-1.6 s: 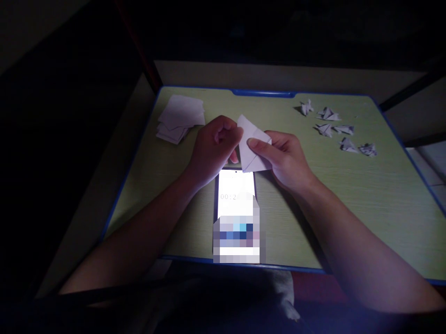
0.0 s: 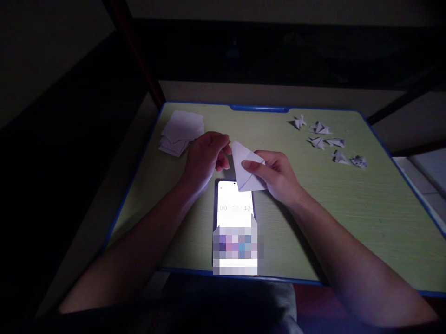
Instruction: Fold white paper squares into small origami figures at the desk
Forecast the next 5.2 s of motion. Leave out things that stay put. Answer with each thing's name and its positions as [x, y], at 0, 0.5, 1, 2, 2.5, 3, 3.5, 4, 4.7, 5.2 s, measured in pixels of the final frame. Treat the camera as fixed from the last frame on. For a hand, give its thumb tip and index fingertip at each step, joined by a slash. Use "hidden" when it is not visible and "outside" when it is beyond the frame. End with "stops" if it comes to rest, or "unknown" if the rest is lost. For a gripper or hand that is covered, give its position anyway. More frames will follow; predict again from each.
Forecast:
partly folded white origami paper: [247, 167] [248, 165] [249, 165] [254, 159] [251, 163] [253, 166] [253, 169] [252, 170] [249, 168] [250, 167]
left hand: [230, 137]/[226, 148] [243, 141]/[232, 152] [237, 143]/[231, 152] [244, 156]/[237, 161] [241, 157]/[233, 168] [244, 155]/[235, 170] [244, 154]/[234, 171] [242, 151]/[231, 166] [240, 142]/[231, 153] [237, 143]/[230, 153]
right hand: [240, 164]/[248, 176] [242, 164]/[249, 174] [243, 162]/[250, 173] [247, 155]/[253, 169] [245, 160]/[246, 170] stops

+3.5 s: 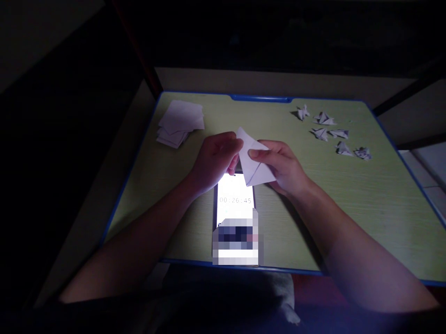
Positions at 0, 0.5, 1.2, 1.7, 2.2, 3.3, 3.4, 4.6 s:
left hand: [245, 143]/[234, 161] [243, 141]/[231, 156] [241, 131]/[231, 144] [238, 132]/[230, 143] [240, 135]/[235, 142] [236, 132]/[232, 142] [238, 133]/[234, 141] [217, 123]/[217, 132]

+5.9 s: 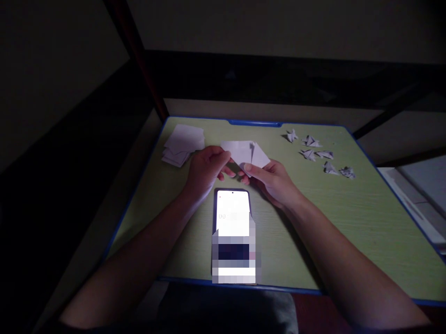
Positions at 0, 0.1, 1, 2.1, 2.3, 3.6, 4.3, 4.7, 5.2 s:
partly folded white origami paper: [246, 154] [247, 151] [248, 147] [258, 142] [259, 142] [258, 140] [256, 140] stops
left hand: [232, 154]/[226, 160] [234, 161]/[231, 165] [242, 173]/[241, 174] [241, 169]/[236, 174] [241, 170]/[237, 174] [245, 169]/[242, 175] [245, 167]/[241, 178] [245, 169]/[242, 179] [246, 172]/[241, 184]
right hand: [242, 167]/[243, 172] [248, 160]/[250, 162] [241, 168]/[247, 173] [248, 159]/[256, 166] [250, 159]/[258, 166] [249, 160]/[255, 168] [245, 162]/[252, 172] [248, 157]/[256, 167] [258, 153]/[265, 162]

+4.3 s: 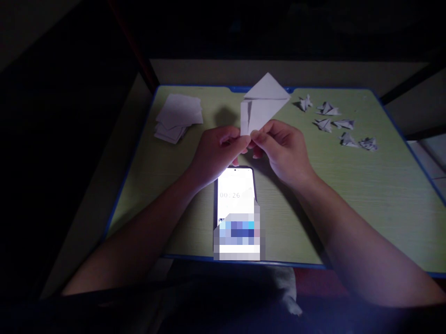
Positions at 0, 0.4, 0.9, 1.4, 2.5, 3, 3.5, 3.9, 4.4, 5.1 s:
partly folded white origami paper: [262, 103] [261, 108] [262, 108] [262, 107] [264, 110] [262, 112] [262, 113] stops
right hand: [248, 133]/[256, 145] [252, 127]/[261, 139] [265, 121]/[273, 133] [268, 120]/[274, 131] [273, 118]/[277, 129] [271, 123]/[279, 130] [277, 115]/[279, 129] [276, 117]/[281, 128] [280, 114]/[282, 128] [280, 117]/[283, 126]

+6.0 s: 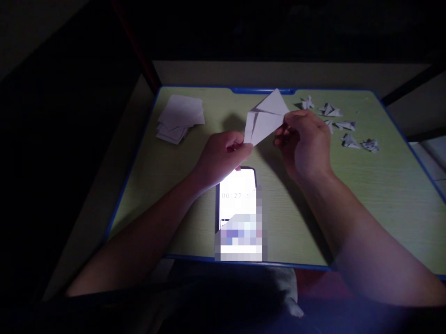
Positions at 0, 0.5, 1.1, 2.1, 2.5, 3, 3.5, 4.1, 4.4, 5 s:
partly folded white origami paper: [266, 116] [265, 119] [260, 132] [254, 145] [254, 146] [251, 152] [247, 158] stops
left hand: [249, 149]/[243, 160] [250, 151]/[243, 160] [245, 129]/[243, 147] [248, 137]/[242, 153] [250, 138]/[241, 155] [249, 142]/[241, 154] [251, 143]/[236, 157] [250, 137]/[237, 155] [247, 139]/[234, 155] [250, 142]/[243, 155]
right hand: [284, 117]/[285, 125] [284, 117]/[286, 127] [277, 121]/[280, 132] [268, 127]/[269, 137] [266, 130]/[271, 140] [258, 134]/[263, 144] [253, 141]/[258, 151] [252, 145]/[257, 154] [255, 141]/[261, 149] [253, 139]/[260, 150]

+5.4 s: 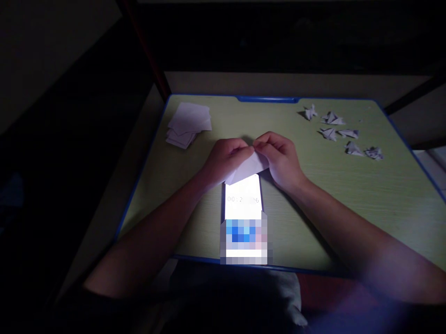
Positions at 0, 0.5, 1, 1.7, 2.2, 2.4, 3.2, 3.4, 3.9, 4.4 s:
partly folded white origami paper: [249, 164] [252, 164] [251, 162] [247, 143] [249, 140] [253, 142] [253, 147] stops
left hand: [254, 150]/[247, 161] [255, 152]/[249, 161] [251, 149]/[246, 159] [239, 134]/[236, 144] [245, 136]/[238, 151] [248, 139]/[240, 153] [250, 144]/[240, 159] stops
right hand: [255, 147]/[255, 151] [255, 145]/[258, 151] [254, 147]/[255, 152] [255, 136]/[258, 149] [256, 137]/[260, 150] [259, 133]/[263, 149] [264, 131]/[266, 150] [263, 134]/[266, 152] [263, 132]/[263, 150] [262, 132]/[262, 150]

